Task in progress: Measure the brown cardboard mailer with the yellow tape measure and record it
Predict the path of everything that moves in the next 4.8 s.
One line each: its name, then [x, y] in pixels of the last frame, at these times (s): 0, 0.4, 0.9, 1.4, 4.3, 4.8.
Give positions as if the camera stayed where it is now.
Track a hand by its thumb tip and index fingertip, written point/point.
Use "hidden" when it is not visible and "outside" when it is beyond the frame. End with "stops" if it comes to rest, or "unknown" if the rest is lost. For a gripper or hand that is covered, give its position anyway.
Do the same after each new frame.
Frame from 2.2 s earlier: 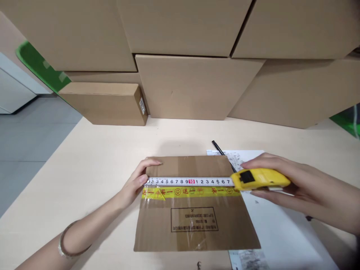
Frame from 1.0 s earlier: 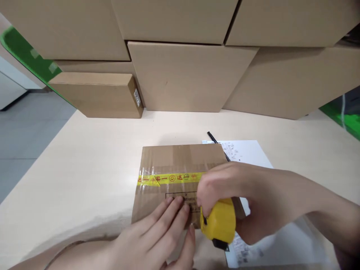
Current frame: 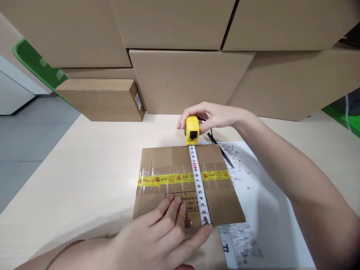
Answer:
yellow tape measure: [192, 130] [190, 128] [206, 196] [225, 195] [227, 159] [204, 175]
brown cardboard mailer with yellow tape: [187, 185] [187, 185] [187, 185] [187, 185] [199, 186] [194, 194]
left hand: outside/[209, 226] [196, 267]/[210, 224] [196, 265]/[210, 229] [184, 265]/[201, 230] [146, 226]/[140, 164] unknown
right hand: [196, 133]/[183, 130] [194, 133]/[182, 127] [216, 183]/[190, 196] [234, 206]/[215, 188] [227, 176]/[208, 152] unknown

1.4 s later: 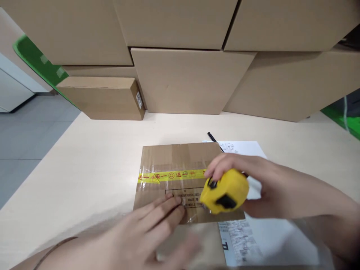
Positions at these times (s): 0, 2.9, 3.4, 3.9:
yellow tape measure: [225, 192] [229, 155] [205, 171] [187, 183]
brown cardboard mailer with yellow tape: [186, 183] [200, 183] [194, 191] [189, 198]
left hand: [184, 260]/[202, 226] [147, 222]/[141, 161] unknown
right hand: [234, 203]/[215, 185] [228, 172]/[209, 148] unknown

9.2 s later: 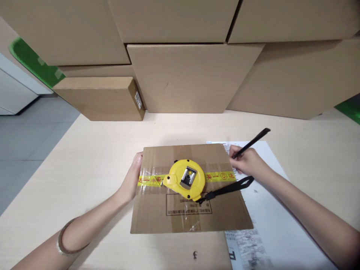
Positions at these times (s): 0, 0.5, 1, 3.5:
yellow tape measure: [186, 178] [186, 178] [186, 178] [181, 170]
black pen: [250, 143] [224, 145] [225, 149] hidden
right hand: [224, 160]/[233, 162] [223, 160]/[242, 165] [239, 150]/[239, 153] [176, 184]/[163, 183]

